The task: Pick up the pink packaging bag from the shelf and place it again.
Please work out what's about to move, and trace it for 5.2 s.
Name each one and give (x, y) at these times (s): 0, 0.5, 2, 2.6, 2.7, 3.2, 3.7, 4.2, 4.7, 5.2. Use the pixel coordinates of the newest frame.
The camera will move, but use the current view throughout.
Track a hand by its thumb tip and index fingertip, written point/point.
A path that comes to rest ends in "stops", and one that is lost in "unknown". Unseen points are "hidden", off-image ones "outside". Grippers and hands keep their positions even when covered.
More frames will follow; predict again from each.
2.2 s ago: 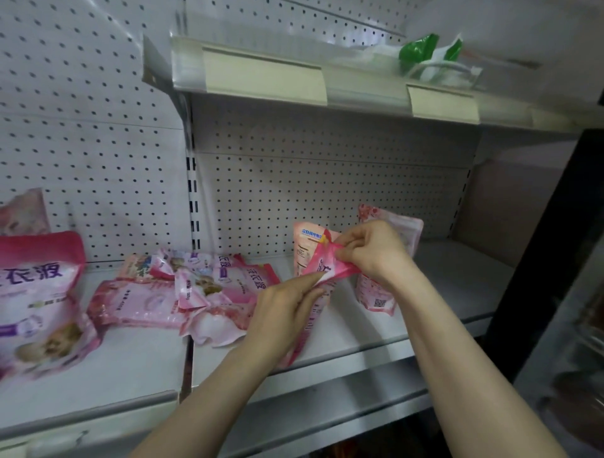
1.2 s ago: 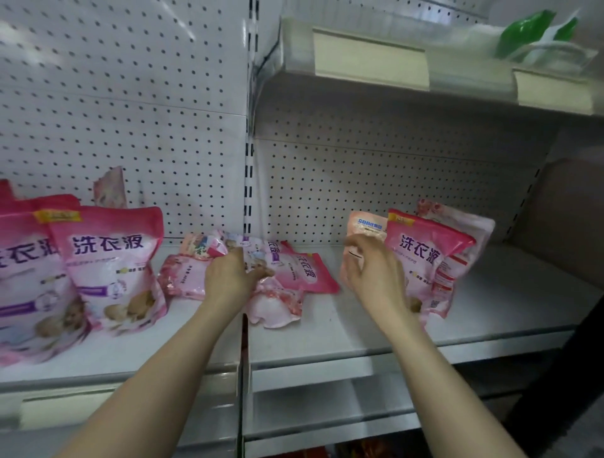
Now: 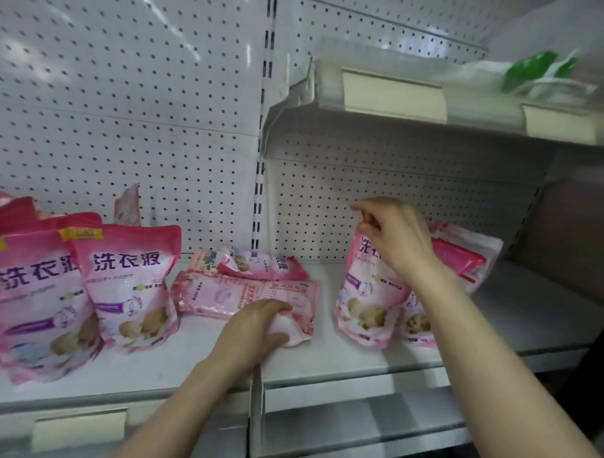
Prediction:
pale pink floral detergent pouch: (286, 326) (268, 297) (319, 275) (321, 266) stops
pale pink floral detergent pouch: (236, 296) (236, 296) (229, 299) (261, 277) (260, 270) (240, 273) (175, 253) (169, 210) stops
bright pink detergent pouch: (262, 265) (262, 265) (262, 265) (262, 265) hidden hidden hidden (257, 268) (245, 311) (232, 315)
left hand: (290, 334)/(292, 302) (260, 293)/(259, 289) (236, 318)/(248, 291) (240, 263)/(239, 275) (239, 254)/(239, 271) (116, 244)/(126, 207) (110, 225)/(102, 219) (104, 261)/(137, 236) (235, 298)/(222, 279) (191, 322)/(192, 299)
right hand: (362, 222)/(353, 202) (320, 265)/(315, 256) (333, 216)/(329, 221) (311, 290)/(291, 261) (296, 279)/(289, 245) (244, 214)/(251, 220) (160, 201)/(164, 213) (231, 271)/(237, 261) (252, 324)/(233, 323) (256, 267)/(258, 271)

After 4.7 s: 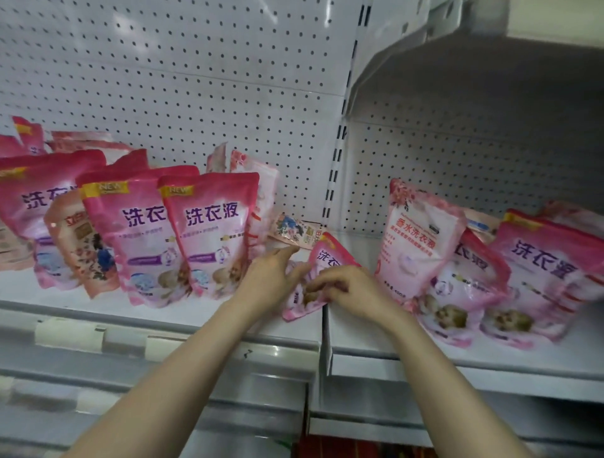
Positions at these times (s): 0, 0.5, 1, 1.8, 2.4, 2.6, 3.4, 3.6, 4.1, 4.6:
bright pink detergent pouch: (462, 288) (462, 288) (462, 288) (462, 288) (462, 288) (462, 288) (481, 286) (466, 280) (472, 275) (472, 275)
bright pink detergent pouch: (319, 276) (307, 278) (265, 245) (267, 240) stops
small peach illustrated pouch: (297, 230) (297, 230) (297, 230) (306, 253) (332, 241) (341, 268) (360, 261) (357, 261) (342, 265) (335, 264)
small peach illustrated pouch: (481, 225) (481, 225) (481, 225) (481, 225) (481, 225) (481, 225) (481, 225) (481, 225) (481, 225) (451, 263)
left hand: (310, 262)/(298, 243) (270, 278)/(271, 257) (256, 234)/(221, 174) (245, 228)/(233, 187) (241, 225)/(232, 179) (265, 234)/(274, 198) (362, 277)/(354, 255) (352, 272)/(347, 259) (337, 277)/(333, 267) (328, 277)/(321, 266)
right hand: (324, 290)/(306, 286) (331, 235)/(331, 239) (248, 190)/(248, 186) (293, 287)/(303, 287) (346, 217)/(344, 235) (355, 209)/(358, 185) (437, 305)/(483, 287) (420, 289)/(460, 274) (427, 273)/(423, 261) (440, 224)/(447, 234)

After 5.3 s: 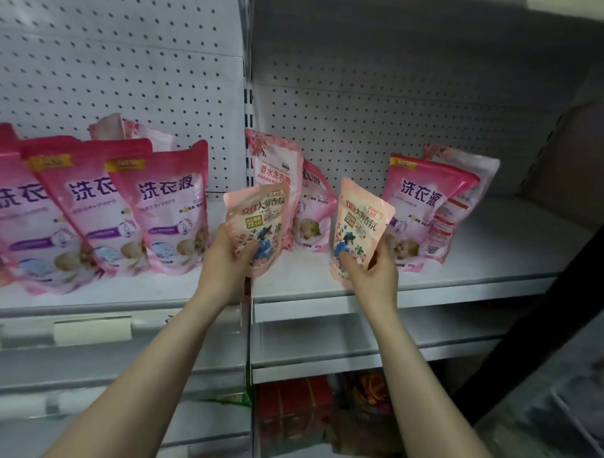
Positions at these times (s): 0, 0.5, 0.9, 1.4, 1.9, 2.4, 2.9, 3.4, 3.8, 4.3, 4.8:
small peach illustrated pouch: (258, 227) (193, 266) outside outside outside outside outside outside outside outside outside
small peach illustrated pouch: (359, 231) (314, 244) (125, 335) outside outside outside outside outside outside outside outside
left hand: (255, 242)/(246, 226) (187, 278)/(184, 265) outside outside outside outside outside outside outside outside outside
right hand: (343, 253)/(360, 233) (302, 261)/(311, 241) (120, 361)/(136, 324) outside outside outside outside outside outside outside outside

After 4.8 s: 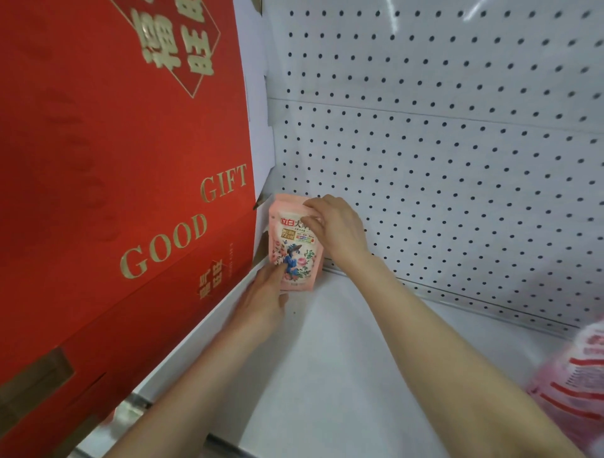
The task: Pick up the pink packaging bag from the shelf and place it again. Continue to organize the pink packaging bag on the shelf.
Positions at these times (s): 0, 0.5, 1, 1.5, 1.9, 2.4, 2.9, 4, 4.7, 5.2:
small peach illustrated pouch: outside outside outside outside outside outside outside (213, 328) (246, 306) (272, 279)
small peach illustrated pouch: outside outside outside outside outside outside outside (323, 298) (296, 263) (296, 263)
left hand: (284, 293)/(283, 258) (312, 326)/(316, 297) outside outside outside outside outside (201, 364)/(198, 328) (235, 331)/(235, 300) (251, 323)/(232, 281)
right hand: (306, 217)/(307, 204) (383, 296)/(385, 264) outside outside outside outside outside (324, 300)/(325, 302) (322, 214)/(318, 231) (281, 247)/(282, 249)

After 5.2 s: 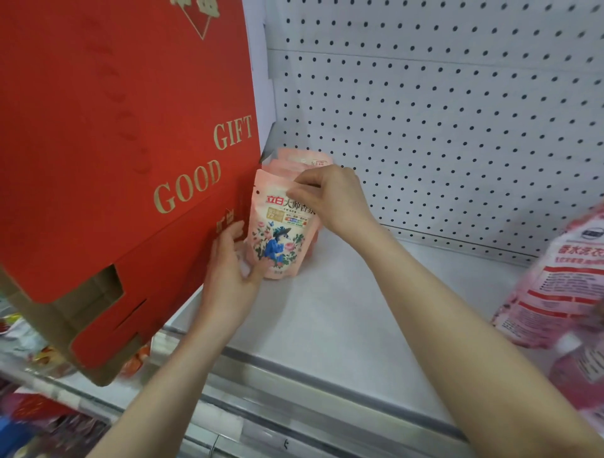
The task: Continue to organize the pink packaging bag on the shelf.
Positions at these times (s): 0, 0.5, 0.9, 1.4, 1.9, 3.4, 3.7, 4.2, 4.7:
left hand: (266, 263)/(246, 226) (276, 276)/(281, 244) (274, 282)/(279, 253) (415, 391)/(434, 368) outside outside outside outside outside
right hand: (291, 191)/(291, 194) (296, 176)/(294, 178) (322, 195)/(321, 184) (536, 440)/(519, 409) outside outside outside outside outside

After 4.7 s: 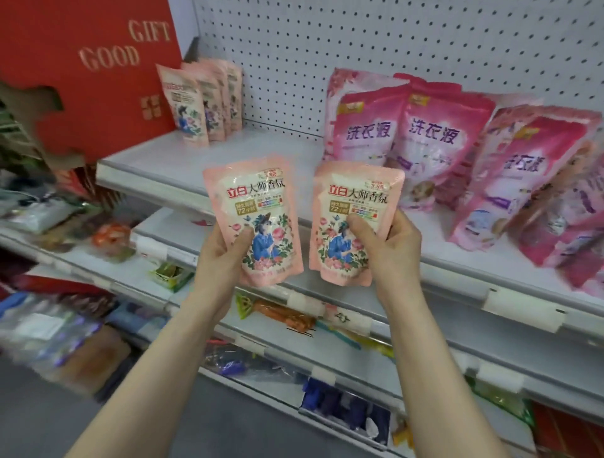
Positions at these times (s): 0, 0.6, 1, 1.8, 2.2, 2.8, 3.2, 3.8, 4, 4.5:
small peach illustrated pouch: (256, 222) (150, 150) (140, 131) (160, 137) (170, 127) (179, 120) (180, 119) (167, 126) stops
small peach illustrated pouch: (351, 224) (204, 119) (172, 103) (162, 79) (121, 46) stops
bright pink detergent pouch: (366, 132) (366, 132) (366, 132) (366, 132) (366, 132) (366, 132) (366, 132) (366, 132) (366, 132) (358, 156)
bright pink detergent pouch: (436, 146) (436, 146) (436, 146) (436, 146) (436, 146) (436, 146) (436, 146) (436, 146) (436, 146) (424, 152)
left hand: (248, 230)/(250, 214) (136, 152)/(137, 137) (123, 127)/(125, 114) (138, 129)/(141, 119) (151, 120)/(136, 102) (184, 154)/(152, 111) (182, 152)/(144, 106) (217, 160)/(203, 121) (280, 170)/(280, 132) (357, 183)/(343, 160)
right hand: (349, 218)/(360, 206) (226, 109)/(222, 100) (176, 92)/(177, 88) (184, 112)/(192, 110) (167, 90)/(172, 92) (179, 80)/(178, 85) (181, 82)/(183, 87) (293, 163)/(293, 154) (374, 171)/(384, 156) (412, 159)/(443, 158)

